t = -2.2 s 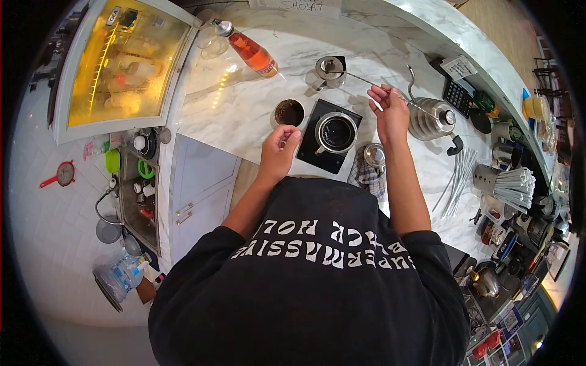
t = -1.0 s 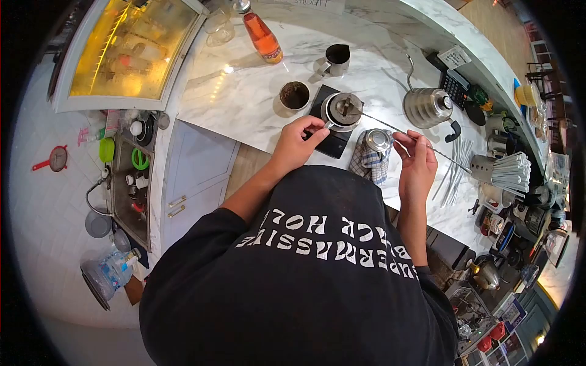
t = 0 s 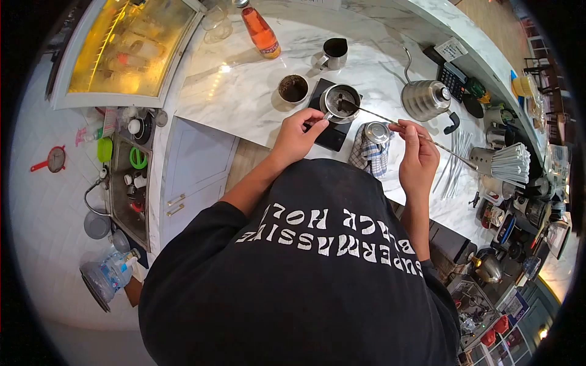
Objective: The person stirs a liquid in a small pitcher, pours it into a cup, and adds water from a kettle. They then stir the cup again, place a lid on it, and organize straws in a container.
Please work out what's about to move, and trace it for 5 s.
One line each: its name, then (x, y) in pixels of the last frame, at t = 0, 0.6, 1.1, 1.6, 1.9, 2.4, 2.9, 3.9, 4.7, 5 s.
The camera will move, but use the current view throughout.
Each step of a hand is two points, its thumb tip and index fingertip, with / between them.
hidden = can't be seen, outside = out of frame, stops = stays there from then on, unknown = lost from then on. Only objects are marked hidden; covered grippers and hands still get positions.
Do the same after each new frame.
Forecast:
long twisted metal bar spoon: (410, 131) (404, 71) (368, 35) (366, 33) (362, 25) (364, 26) (388, 53) (290, 95) (159, 128) (132, 134)
paper cup of coffee grounds: (292, 91) (292, 91) (292, 91) (292, 91) (292, 91) (295, 90) (294, 81) (243, 88) (150, 131) (132, 138)
left hand: (326, 123)/(323, 118) (303, 118)/(300, 112) (292, 113)/(290, 111) (296, 112)/(292, 108) (281, 114)/(265, 105) (302, 107)/(292, 74) (300, 96)/(289, 70) (259, 105)/(232, 66) (167, 137)/(138, 118) (145, 144)/(122, 126)
right hand: (410, 126)/(395, 126) (429, 75)/(415, 70) (360, 32)/(357, 39) (354, 33)/(354, 36) (348, 30)/(359, 29) (354, 27)/(351, 32) (379, 47)/(373, 51) (284, 89)/(275, 88) (154, 124)/(153, 128) (128, 132)/(131, 135)

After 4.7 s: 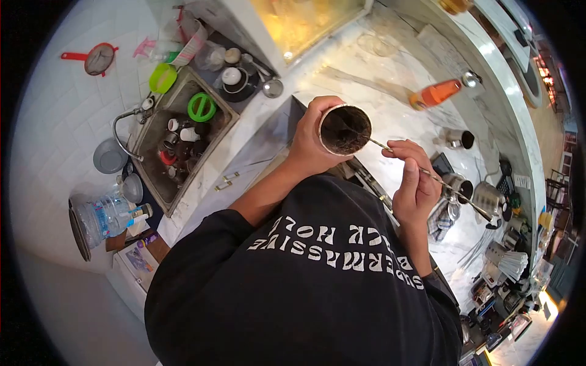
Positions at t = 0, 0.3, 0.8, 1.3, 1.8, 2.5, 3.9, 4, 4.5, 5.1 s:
long twisted metal bar spoon: (414, 166) (354, 131) (339, 109) (335, 88) (337, 85) (341, 94) (330, 113) (333, 112) (334, 100) (343, 69)
paper cup of coffee grounds: (344, 130) (293, 110) (282, 94) (286, 81) (278, 69) (288, 72) (291, 78) (289, 78) (286, 81) (293, 76)
left hand: (359, 149)/(340, 103) (309, 130)/(286, 84) (298, 112)/(274, 72) (294, 100)/(283, 60) (288, 88)/(279, 48) (295, 88)/(288, 49) (301, 96)/(290, 57) (299, 96)/(287, 58) (295, 98)/(282, 59) (299, 91)/(285, 55)
right hand: (407, 156)/(392, 151) (345, 122)/(331, 122) (322, 101)/(311, 99) (313, 85)/(305, 77) (312, 83)/(301, 71) (324, 87)/(314, 75) (317, 104)/(307, 92) (320, 106)/(310, 95) (313, 93)/(304, 78) (320, 65)/(310, 72)

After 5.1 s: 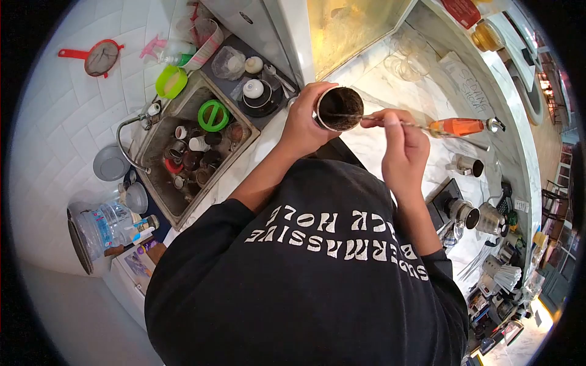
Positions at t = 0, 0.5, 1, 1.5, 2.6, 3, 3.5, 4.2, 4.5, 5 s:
long twisted metal bar spoon: (407, 124) (398, 144) (409, 116) (403, 148) (402, 148) (404, 147) (395, 152) (374, 177) (379, 186) (444, 250)
paper cup of coffee grounds: (339, 109) (334, 110) (342, 113) (344, 112) (342, 110) (343, 108) (342, 107) (333, 122) (334, 132) (402, 187)
left hand: (343, 125)/(334, 86) (341, 126)/(330, 88) (349, 131)/(339, 93) (349, 131)/(342, 92) (348, 128)/(340, 89) (348, 129)/(342, 89) (346, 127)/(342, 88) (339, 139)/(332, 101) (342, 148)/(339, 111) (402, 200)/(412, 168)
right hand: (385, 116)/(371, 119) (379, 132)/(378, 129) (400, 112)/(386, 109) (383, 136)/(383, 134) (387, 133)/(382, 128) (390, 136)/(388, 130) (383, 140)/(382, 135) (363, 164)/(362, 158) (371, 175)/(370, 171) (448, 250)/(442, 239)

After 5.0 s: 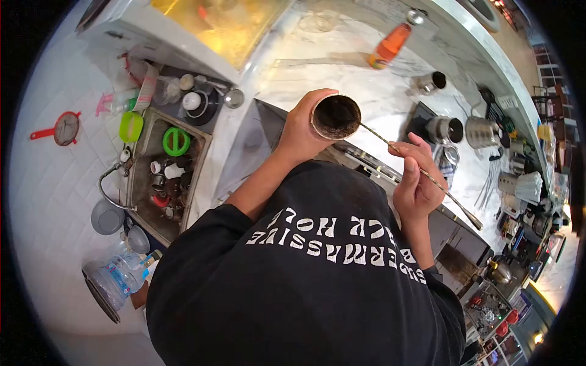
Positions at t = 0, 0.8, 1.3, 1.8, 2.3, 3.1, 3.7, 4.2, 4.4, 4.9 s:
long twisted metal bar spoon: (408, 158) (499, 211) (507, 191) (510, 171) (500, 164) (509, 177) (505, 170) (506, 166) (509, 167) (493, 160)
paper cup of coffee grounds: (336, 117) (459, 172) (470, 155) (450, 127) (447, 122) (466, 140) (467, 142) (462, 138) (445, 131) (439, 125)
left hand: (346, 132)/(335, 93) (457, 183)/(467, 152) (468, 171)/(474, 137) (456, 147)/(450, 112) (455, 141)/(446, 109) (461, 148)/(471, 120) (461, 149)/(472, 123) (457, 148)/(466, 120) (445, 143)/(448, 114) (443, 140)/(438, 110)
right hand: (410, 155)/(400, 147) (501, 206)/(495, 201) (514, 193)/(507, 185) (519, 178)/(512, 171) (502, 165)/(495, 158) (508, 173)/(504, 167) (509, 168)/(501, 164) (517, 172)/(509, 166) (522, 176)/(514, 170) (498, 161)/(491, 154)

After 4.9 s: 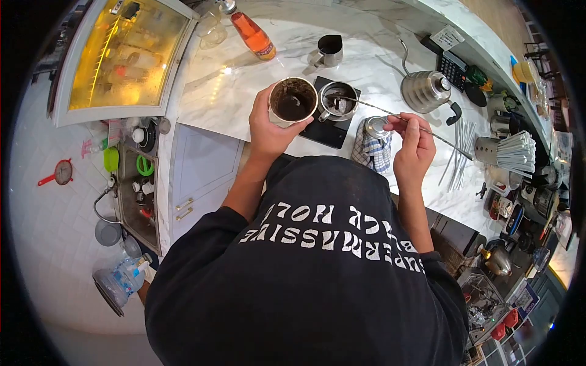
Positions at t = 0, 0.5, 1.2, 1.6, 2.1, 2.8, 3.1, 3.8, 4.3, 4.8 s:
long twisted metal bar spoon: (406, 122) (421, 123) (411, 161) (397, 165) (387, 132) (392, 120) (404, 126) (346, 1) outside outside
paper cup of coffee grounds: (293, 102) (306, 104) (327, 123) (326, 116) (306, 104) (283, 89) (287, 90) (306, 47) (305, 13) (304, 29)
left hand: (308, 116)/(283, 85) (318, 120)/(295, 85) (333, 134)/(318, 95) (326, 126)/(323, 87) (306, 120)/(304, 79) (290, 106)/(276, 70) (293, 109)/(281, 71) (308, 68)/(299, 29) (314, 28)/(292, 7) (312, 41)/(293, 22)
right hand: (414, 120)/(400, 114) (449, 135)/(435, 126) (413, 156)/(404, 148) (396, 158)/(387, 149) (417, 138)/(400, 132) (408, 126)/(397, 117) (425, 136)/(413, 125) outside/(346, 8) outside outside

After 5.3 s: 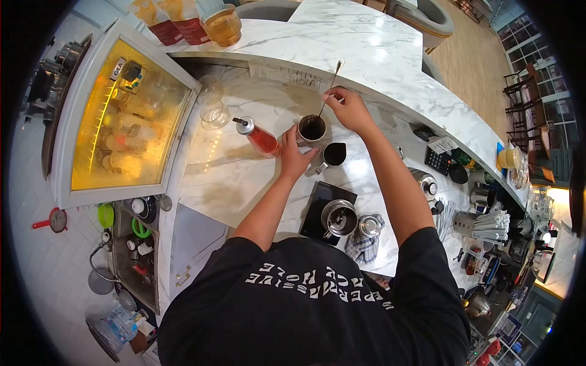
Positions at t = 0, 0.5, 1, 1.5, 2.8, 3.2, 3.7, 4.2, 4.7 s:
steel gooseneck kettle: (422, 185) (422, 185) (422, 185) (422, 185) (415, 240) (408, 262) (399, 275) (399, 278) (403, 278)
left hand: (316, 150)/(297, 124) (306, 179)/(290, 154) (288, 210)/(281, 194) (287, 217)/(282, 204) unknown
right hand: (324, 97)/(328, 95) (349, 127)/(348, 124) (393, 209)/(391, 203) (437, 204)/(450, 203) (435, 248)/(434, 258) (427, 270)/(430, 277) (415, 283)/(418, 285) (412, 285)/(417, 288) (415, 286)/(421, 289)

